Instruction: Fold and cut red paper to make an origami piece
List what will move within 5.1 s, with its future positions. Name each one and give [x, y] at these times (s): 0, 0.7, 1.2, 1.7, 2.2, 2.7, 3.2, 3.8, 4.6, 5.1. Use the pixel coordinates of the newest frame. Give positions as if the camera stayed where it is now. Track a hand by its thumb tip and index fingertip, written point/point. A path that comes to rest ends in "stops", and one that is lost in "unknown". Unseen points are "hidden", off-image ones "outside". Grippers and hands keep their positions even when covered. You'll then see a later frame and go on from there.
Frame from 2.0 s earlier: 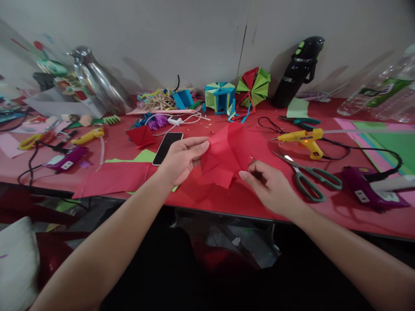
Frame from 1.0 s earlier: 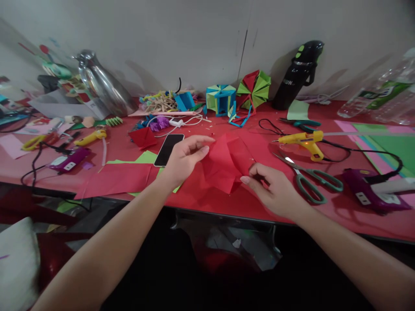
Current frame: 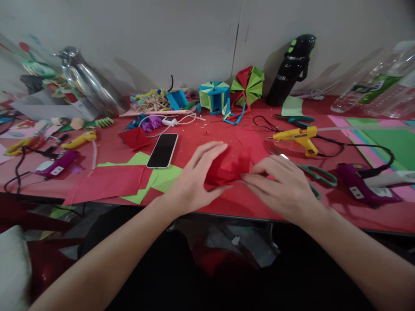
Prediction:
red origami paper: [228, 166] [209, 195] [225, 184] [227, 172] [229, 176] [227, 177] [228, 163] [236, 168] [224, 165] [219, 159]
left hand: [232, 189]/[233, 149] [220, 167]/[221, 172] [216, 166]/[217, 157] [223, 172]/[222, 159] [228, 176]/[218, 171] [226, 167]/[219, 168] [214, 155]/[208, 154] [233, 175]/[225, 161] [221, 164]/[217, 156] [219, 155]/[217, 152]
right hand: [250, 177]/[248, 185] [251, 190]/[247, 190] [255, 163]/[248, 154] [243, 172]/[243, 158] [240, 176]/[239, 166] [242, 173]/[241, 166] [251, 162]/[251, 156] [247, 161]/[249, 158] [248, 172]/[234, 158] [239, 179]/[229, 174]

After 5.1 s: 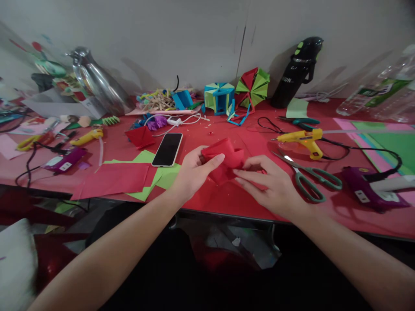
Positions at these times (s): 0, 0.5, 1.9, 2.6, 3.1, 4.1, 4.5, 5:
red origami paper: [224, 159] [235, 175] [234, 180] [231, 172] [232, 167] [240, 163] [238, 172] [236, 169]
left hand: [225, 155]/[222, 152] [246, 181]/[240, 174] [231, 164]/[229, 172] [223, 152]/[223, 157] [220, 151]/[218, 156] [224, 155]/[222, 158] [235, 171]/[230, 161] [232, 169]/[223, 165]
right hand: [244, 179]/[234, 174] [244, 169]/[243, 169] [245, 175]/[248, 180] [240, 177]/[235, 175] [244, 169]/[254, 181] [251, 162]/[260, 175] [245, 169]/[263, 181] [251, 169]/[255, 182]

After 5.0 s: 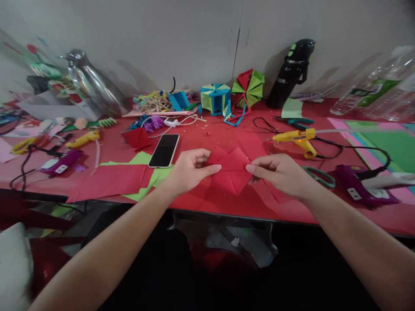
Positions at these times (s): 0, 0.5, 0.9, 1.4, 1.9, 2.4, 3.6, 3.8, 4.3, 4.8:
red origami paper: [231, 169] [235, 179] [236, 179] [233, 166] [230, 169] [229, 193] [231, 190] [232, 187] [232, 181] [226, 172]
left hand: [226, 169]/[218, 165] [230, 176]/[226, 171] [229, 175]/[225, 171] [226, 172]/[218, 155] [234, 180]/[227, 162] [232, 180]/[228, 175] [232, 179]/[226, 175] [234, 174]/[228, 170] [234, 179]/[225, 167] [223, 168]/[216, 157]
right hand: [245, 169]/[250, 181] [239, 165]/[254, 181] [242, 158]/[245, 170] [244, 160]/[242, 164] [242, 163]/[252, 176] [234, 177]/[244, 187] [234, 182]/[254, 187] [232, 184]/[256, 184] [231, 188]/[233, 169] [239, 177]/[240, 159]

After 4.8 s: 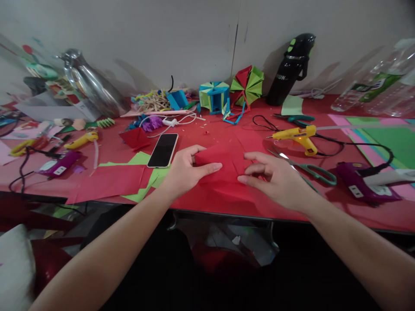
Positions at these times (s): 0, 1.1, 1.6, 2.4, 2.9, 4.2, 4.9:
red origami paper: [226, 172] [226, 176] [227, 177] [222, 185] [223, 183] [224, 168] [236, 178]
left hand: [223, 167]/[215, 157] [224, 169]/[215, 153] [225, 168]/[217, 155] [222, 170]/[216, 172] [217, 157]/[217, 155] [212, 152]/[213, 151] [236, 180]/[233, 164]
right hand: [239, 177]/[240, 158] [237, 183]/[244, 190] [237, 188]/[241, 191] [238, 191]/[245, 196] [239, 188]/[247, 195] [250, 165]/[243, 151] [239, 168]/[246, 159]

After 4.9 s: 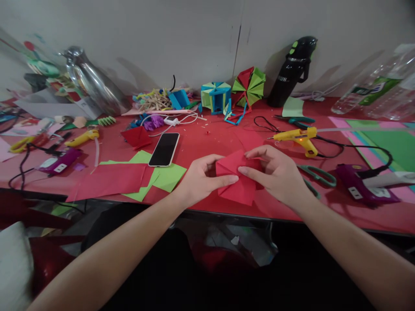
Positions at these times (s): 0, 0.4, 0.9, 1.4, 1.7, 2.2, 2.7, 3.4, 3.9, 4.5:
red origami paper: [237, 178] [240, 173] [237, 164] [231, 166] [241, 187] [237, 187] [235, 185] [233, 188] [232, 189] [233, 191]
left hand: [238, 180]/[235, 164] [240, 181]/[236, 162] [233, 173]/[229, 165] [236, 174]/[226, 157] [238, 183]/[227, 155] [237, 192]/[231, 170] [233, 184]/[229, 171] [231, 176]/[226, 174] [224, 178]/[227, 178] [221, 190]/[224, 188]
right hand: [241, 168]/[248, 159] [244, 166]/[252, 161] [244, 166]/[250, 151] [243, 167]/[242, 170] [243, 171]/[236, 164] [237, 186]/[237, 172] [237, 182]/[242, 173] [239, 178]/[239, 175] [243, 179]/[236, 180] [246, 187]/[236, 185]

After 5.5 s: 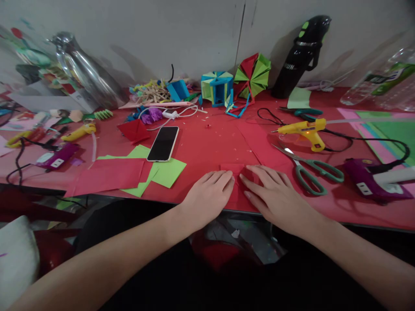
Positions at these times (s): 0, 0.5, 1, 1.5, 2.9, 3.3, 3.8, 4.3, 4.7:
red origami paper: [236, 184] [234, 182] [232, 185] [234, 180] [234, 181] [232, 178] [230, 172] [233, 173] [236, 175]
left hand: [224, 191]/[233, 180] [224, 192]/[233, 181] [221, 199]/[233, 182] [229, 181]/[230, 174] [230, 174]/[228, 179] [227, 172]/[225, 172] [225, 188]/[231, 182] [233, 205]/[235, 179] [234, 210]/[234, 180]
right hand: [250, 192]/[240, 179] [247, 200]/[230, 177] [248, 208]/[237, 181] [236, 178]/[239, 167] [238, 175]/[239, 180] [237, 172]/[236, 172] [240, 172]/[237, 172] [249, 199]/[235, 181] [254, 200]/[243, 183]

